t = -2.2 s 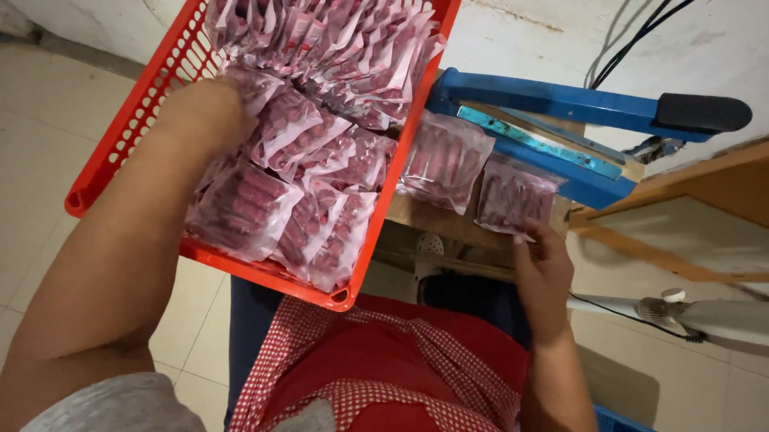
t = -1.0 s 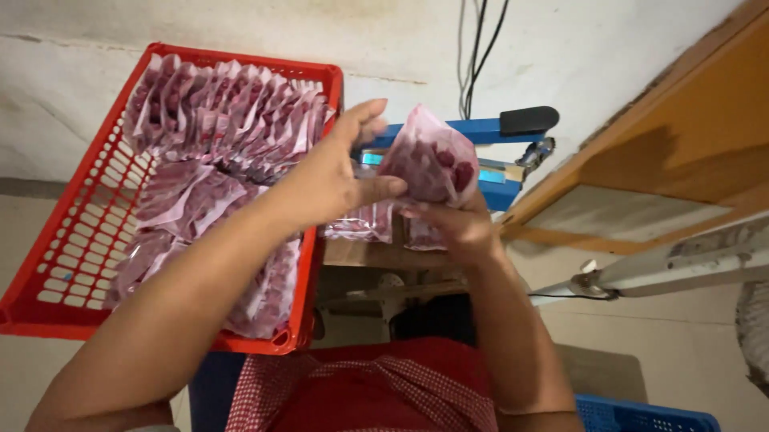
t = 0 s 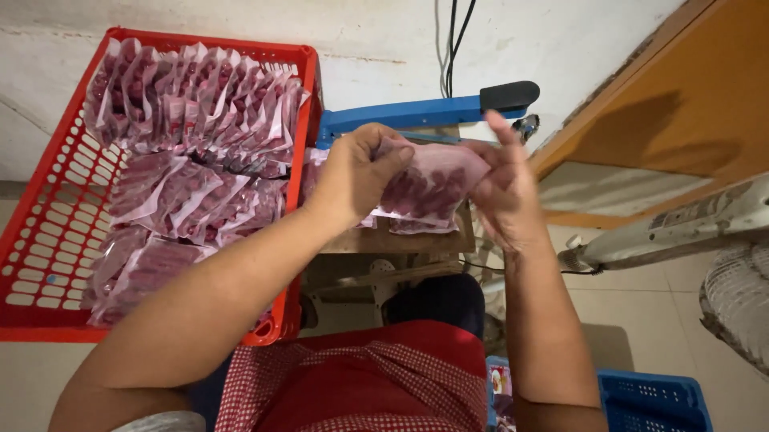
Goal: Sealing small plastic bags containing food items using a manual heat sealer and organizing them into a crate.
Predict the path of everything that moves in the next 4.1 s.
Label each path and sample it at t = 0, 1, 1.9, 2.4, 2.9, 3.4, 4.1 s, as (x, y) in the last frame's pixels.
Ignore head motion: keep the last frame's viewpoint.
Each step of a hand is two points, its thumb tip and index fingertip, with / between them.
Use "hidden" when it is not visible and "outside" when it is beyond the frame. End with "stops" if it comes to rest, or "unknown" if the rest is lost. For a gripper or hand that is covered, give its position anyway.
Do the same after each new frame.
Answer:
clear bag of red sausages: (430, 182) (443, 195) (440, 168) (425, 173) (437, 184) (411, 162) (426, 162)
blue heat sealer lever with black grip: (430, 112) (430, 112) (430, 112) (439, 103) (424, 129) (420, 126) (447, 105)
left hand: (412, 153)/(412, 150) (440, 174)/(433, 168) (404, 149)/(406, 148) (518, 83)/(505, 72) (525, 128)/(505, 130) (532, 112)/(507, 122) (538, 35)/(513, 58)
right hand: (466, 176)/(486, 125) (487, 175)/(477, 163) (453, 173)/(449, 189) (437, 168)/(423, 164) (436, 174)/(429, 173) (432, 164)/(438, 174) (434, 163)/(428, 160)

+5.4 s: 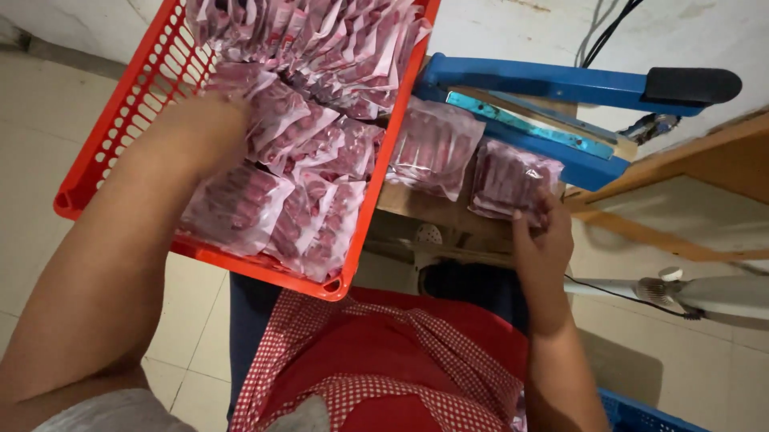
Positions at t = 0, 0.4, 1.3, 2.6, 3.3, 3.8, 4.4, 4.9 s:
clear bag of red sausages: (234, 96) (234, 102) (543, 162) (598, 195) (696, 148) (585, 160) (543, 138) (543, 135)
left hand: (237, 141)/(241, 118) (242, 143)/(242, 132) (546, 108)/(527, 62) (558, 177)/(543, 168) (637, 121)/(665, 91) (565, 164)/(560, 145) (528, 132)/(511, 130) (526, 138)/(510, 133)
right hand: (517, 214)/(541, 191) (496, 213)/(518, 184) (521, 187)/(528, 157) (683, 173)/(647, 166) outside (665, 135)/(641, 139) (583, 137)/(607, 117) (767, 89)/outside

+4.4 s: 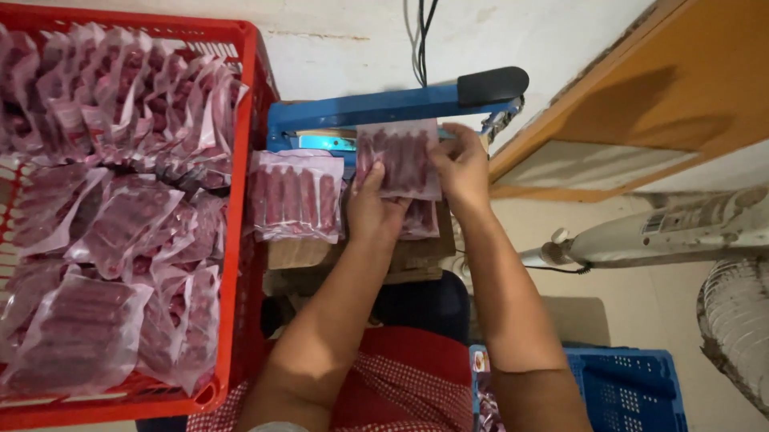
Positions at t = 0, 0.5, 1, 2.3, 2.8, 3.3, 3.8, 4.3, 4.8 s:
clear bag of red sausages: (398, 160) (398, 156) (397, 163) (395, 164) (394, 160) (391, 161) (393, 197) stops
clear bag of red sausages: (124, 223) (124, 223) (124, 223) (124, 223) (124, 223) (124, 223) (124, 223) (136, 210) (133, 214)
blue heat sealer lever with black grip: (399, 103) (399, 103) (385, 118) (386, 119) (390, 100) (395, 109) stops
left hand: (383, 157)/(370, 157) (384, 163)/(371, 160) (381, 164)/(369, 160) (378, 180)/(360, 165) (378, 182)/(362, 165) (386, 182)/(362, 163) (353, 372)/(366, 346) (142, 260)/(111, 260) (94, 225)/(94, 235)
right hand: (430, 150)/(445, 125) (541, 82)/(555, 64) (467, 79)/(476, 43) (471, 87)/(460, 58) (504, 60)/(505, 41) (421, 175)/(433, 152) (432, 205)/(434, 192) (431, 233)/(429, 222) (373, 241)/(368, 229)

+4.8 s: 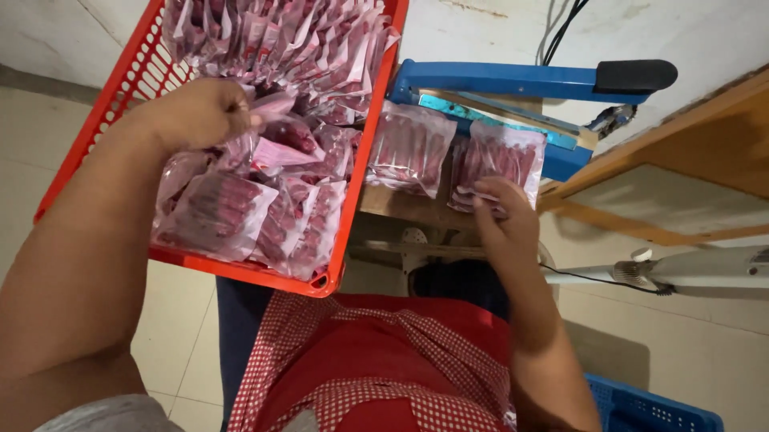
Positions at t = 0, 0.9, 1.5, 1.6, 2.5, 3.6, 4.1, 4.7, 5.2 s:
clear bag of red sausages: (262, 132) (469, 101) (600, 141) (603, 141) (511, 151) (497, 142) (494, 151) (495, 144) (498, 140)
blue heat sealer lever with black grip: (537, 82) (537, 82) (537, 82) (537, 82) (537, 82) (519, 82) (503, 96) (505, 94) (514, 89)
left hand: (256, 123)/(250, 133) (497, 86)/(468, 113) (620, 95)/(607, 108) (632, 93)/(609, 109) (516, 155)/(504, 158) (499, 144)/(491, 141) (497, 149)/(488, 146) (487, 152)/(461, 133) (493, 160)/(479, 141)
right hand: (478, 199)/(475, 188) (457, 135)/(462, 112) (677, 141)/(651, 114) (680, 139)/(670, 114) (571, 130)/(565, 143) (599, 61)/(626, 26) (589, 87)/(592, 55) (589, 83)/(593, 56) (620, 55)/(619, 34)

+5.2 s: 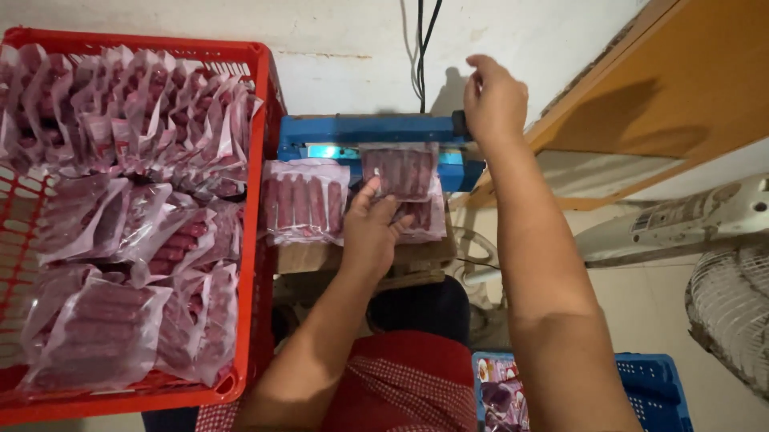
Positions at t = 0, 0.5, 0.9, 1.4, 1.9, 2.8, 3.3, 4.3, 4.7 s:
clear bag of red sausages: (399, 170) (399, 170) (400, 168) (407, 186) hidden hidden hidden hidden hidden
stack of bagged sausages: (421, 216) (421, 216) (421, 216) (407, 198) (425, 228) (390, 217) (361, 209) (359, 218) (359, 223)
stack of bagged sausages: (305, 203) (305, 203) (305, 203) (305, 203) (305, 203) (306, 208) (303, 196) (299, 188) (302, 179)
left hand: (391, 198)/(378, 179) (392, 198)/(371, 181) (390, 197)/(367, 182) (402, 212)/(364, 192) (410, 223)/(389, 211) (283, 211)/(285, 230) (284, 203)/(290, 221) (277, 189)/(292, 205) (282, 188)/(293, 206)
right hand: (475, 79)/(469, 60) (462, 162)/(473, 153) (419, 179)/(429, 178) (431, 189)/(438, 189) (425, 231)/(435, 206) (438, 214)/(415, 227) (398, 200)/(379, 204) (389, 209)/(361, 196) (387, 212)/(374, 212)

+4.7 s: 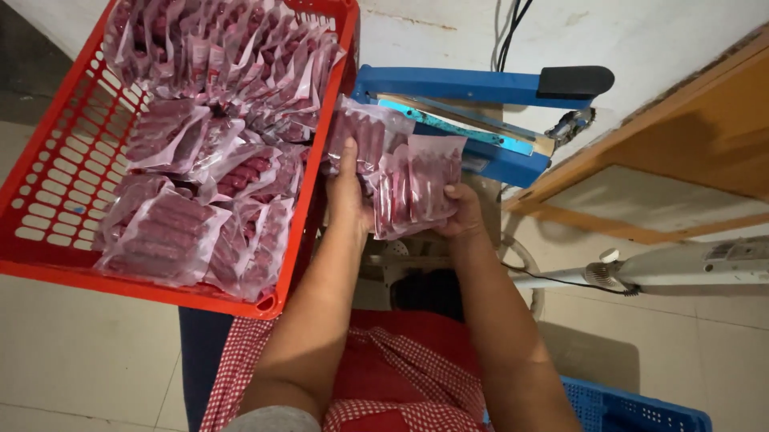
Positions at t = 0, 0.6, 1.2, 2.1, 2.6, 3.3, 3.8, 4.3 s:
stack of bagged sausages: (417, 187) (427, 231) (541, 415) outside hidden hidden hidden hidden
stack of bagged sausages: (367, 139) (373, 142) (362, 157) (554, 421) hidden hidden hidden hidden
clear bag of red sausages: hidden hidden hidden hidden hidden (188, 154) (203, 143) (392, 139)
left hand: (350, 139)/(353, 163) (365, 125)/(369, 148) (358, 169)/(369, 157) (671, 399)/(638, 332) (478, 331)/(493, 302) (221, 219)/(227, 154) (202, 144)/(204, 146) (387, 187)/(389, 182)
right hand: (445, 184)/(432, 181) (465, 236)/(449, 226) outside/(572, 394) outside (546, 318)/(558, 312) (423, 252)/(425, 236) (405, 243)/(404, 223) (389, 196)/(391, 159)

